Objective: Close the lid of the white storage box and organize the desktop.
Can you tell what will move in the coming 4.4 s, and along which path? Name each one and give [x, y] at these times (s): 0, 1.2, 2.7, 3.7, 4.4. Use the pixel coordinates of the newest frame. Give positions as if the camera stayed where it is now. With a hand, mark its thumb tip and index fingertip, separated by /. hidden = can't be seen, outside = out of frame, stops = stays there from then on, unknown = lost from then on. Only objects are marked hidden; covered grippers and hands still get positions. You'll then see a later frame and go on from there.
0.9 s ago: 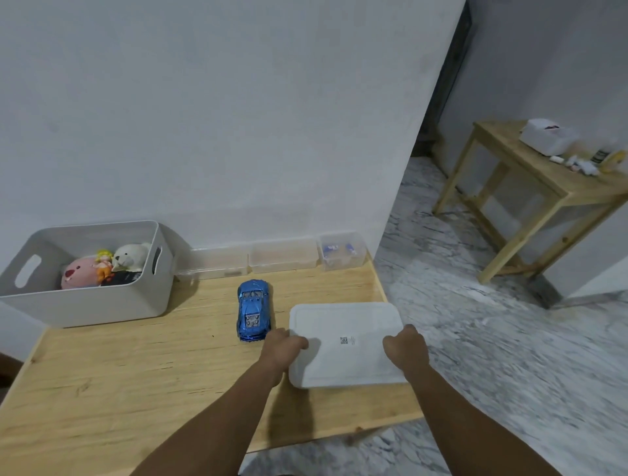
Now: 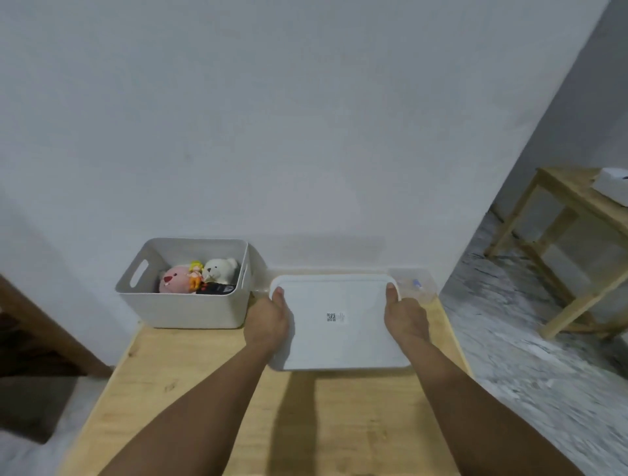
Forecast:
white storage box lid: [337, 321] [178, 263] [183, 267] stops
left hand: [276, 286]/[273, 310] [124, 261]/[114, 259] [144, 258]/[132, 247] [159, 256]/[148, 244] [157, 257]/[153, 245]
right hand: [394, 285]/[400, 311] [234, 255]/[243, 249] [233, 267]/[239, 250] [216, 260]/[234, 243] [217, 260]/[236, 246]

